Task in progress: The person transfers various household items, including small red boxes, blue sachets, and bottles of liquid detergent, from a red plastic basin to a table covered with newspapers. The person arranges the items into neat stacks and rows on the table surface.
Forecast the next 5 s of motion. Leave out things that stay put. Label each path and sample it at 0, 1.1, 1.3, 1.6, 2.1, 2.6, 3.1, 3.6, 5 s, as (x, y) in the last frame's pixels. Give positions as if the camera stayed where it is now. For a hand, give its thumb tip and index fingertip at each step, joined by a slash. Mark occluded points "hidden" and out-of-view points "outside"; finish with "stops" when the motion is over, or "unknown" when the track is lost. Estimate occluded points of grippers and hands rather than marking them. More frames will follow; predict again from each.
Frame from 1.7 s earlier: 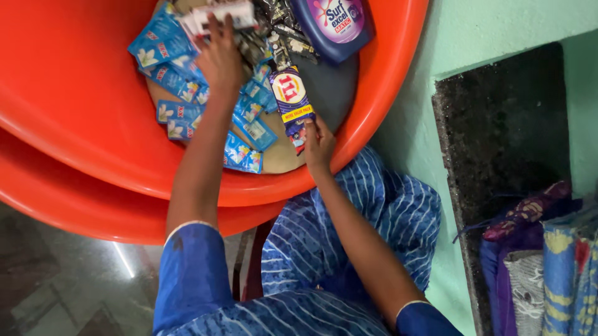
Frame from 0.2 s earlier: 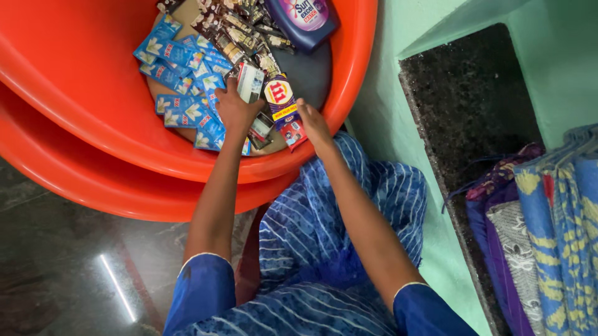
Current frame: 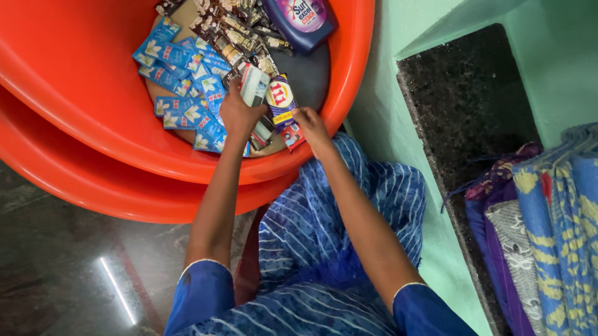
purple 111 soap bar: (281, 101) (391, 135) (523, 193) outside outside outside stops
small red soap bar: (292, 137) (398, 203) (534, 287) outside outside outside hidden hidden hidden
white and red soap packet: (253, 85) (405, 73) outside outside outside outside outside outside outside
white and red soap packet: (261, 133) (354, 161) (469, 218) outside outside outside stops
left hand: (264, 108)/(238, 81) (410, 112)/(399, 79) outside/(597, 134) outside outside outside outside outside outside
right hand: (295, 110)/(292, 114) (426, 181)/(420, 164) (576, 268)/(582, 246) outside outside outside unknown

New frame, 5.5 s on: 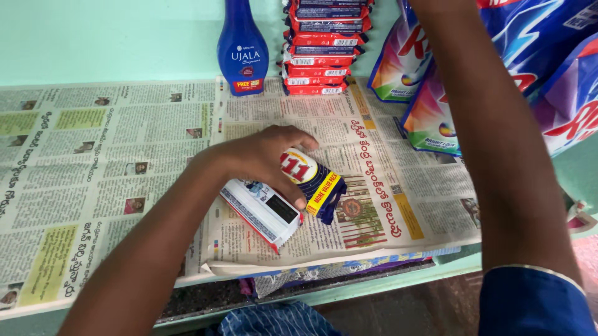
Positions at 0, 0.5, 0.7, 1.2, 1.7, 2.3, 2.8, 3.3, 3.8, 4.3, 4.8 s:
purple 111 soap bar: (308, 179) (312, 164) (307, 142) (304, 122) (317, 98) (311, 105) stops
white and red soap packet: (263, 210) (263, 210) (263, 210) (263, 210) (263, 210) (253, 203) (252, 196) (321, 85) (309, 84) (305, 86) (297, 94)
left hand: (297, 204)/(314, 147) (306, 191)/(314, 145) (310, 169)/(303, 122) (300, 142)/(290, 98) (295, 139)/(294, 103) (259, 119)/(273, 102) (278, 116)/(276, 104) (286, 107)/(273, 82) (297, 135)/(288, 103) (296, 144)/(281, 102) (290, 164)/(279, 125)

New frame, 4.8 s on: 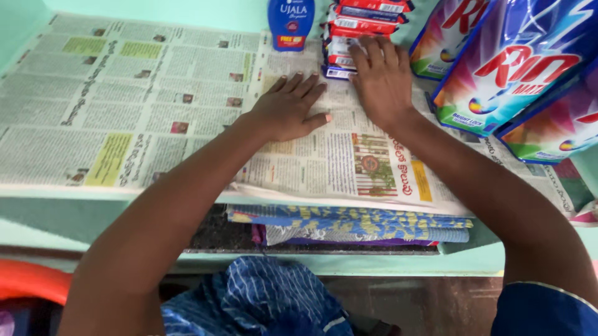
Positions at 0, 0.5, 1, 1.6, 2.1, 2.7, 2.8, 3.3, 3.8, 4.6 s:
white and red soap packet: (344, 52) (393, 56) stops
left hand: (327, 118)/(321, 83) (279, 152)/(275, 111) (194, 224)/(184, 191) outside outside outside outside outside outside outside
right hand: (353, 78)/(351, 49) (315, 132)/(323, 104) (242, 198)/(258, 165) outside/(121, 292) outside outside outside outside outside outside/(91, 310)

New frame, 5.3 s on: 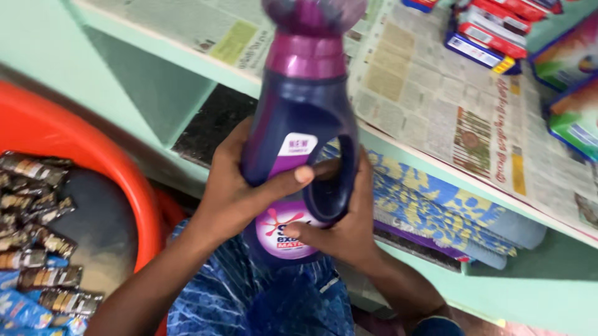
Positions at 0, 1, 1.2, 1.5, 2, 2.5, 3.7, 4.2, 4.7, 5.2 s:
purple Surf Excel detergent bottle: (301, 154) (427, 19) (419, 4) outside outside outside outside outside stops
right hand: (286, 228)/(346, 141) (411, 48)/outside (403, 25)/outside outside (397, 21)/outside (399, 19)/outside (371, 16)/outside (370, 50)/(385, 26) (344, 92)/(362, 56) (327, 144)/(343, 86)

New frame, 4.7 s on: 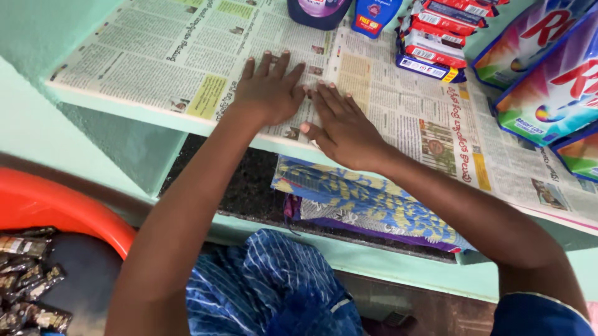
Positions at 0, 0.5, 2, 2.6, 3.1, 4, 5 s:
purple Surf Excel detergent bottle: (319, 9) (319, 9) (324, 2) outside (329, 0) outside outside
blue Ujala bottle: (375, 13) (375, 13) (375, 13) outside outside outside (389, 19)
left hand: (302, 88)/(300, 62) (288, 114)/(287, 83) (292, 48)/(296, 5) (303, 32)/outside (312, 36)/outside (326, 48)/outside (330, 47)/outside
right hand: (304, 128)/(315, 90) (296, 185)/(300, 126) (339, 48)/(343, 12) (370, 31)/(363, 21) (370, 34)/(372, 29) (373, 38)/(371, 31) (329, 59)/(354, 42)

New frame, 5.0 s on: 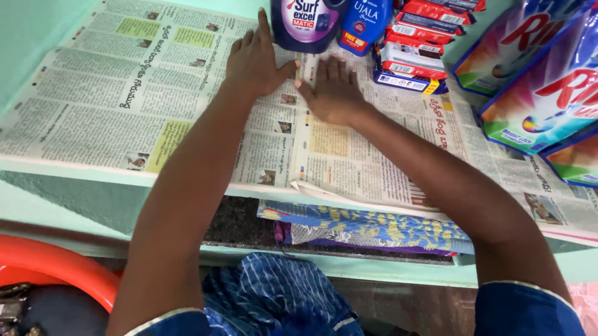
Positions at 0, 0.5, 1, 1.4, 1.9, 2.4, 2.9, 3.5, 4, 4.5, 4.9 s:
purple Surf Excel detergent bottle: (306, 17) (297, 45) (297, 45) (297, 45) hidden hidden hidden hidden hidden hidden hidden
left hand: (298, 66)/(257, 9) (292, 101)/(276, 66) (283, 157)/(276, 118) (262, 195)/(257, 161) (209, 213)/(196, 178) (178, 278)/(150, 253) outside outside outside outside outside
right hand: (297, 82)/(323, 57) (282, 148)/(298, 102) (288, 180)/(300, 153) (270, 210)/(285, 175) (274, 249)/(293, 207) (217, 322)/(215, 281) outside outside outside outside outside

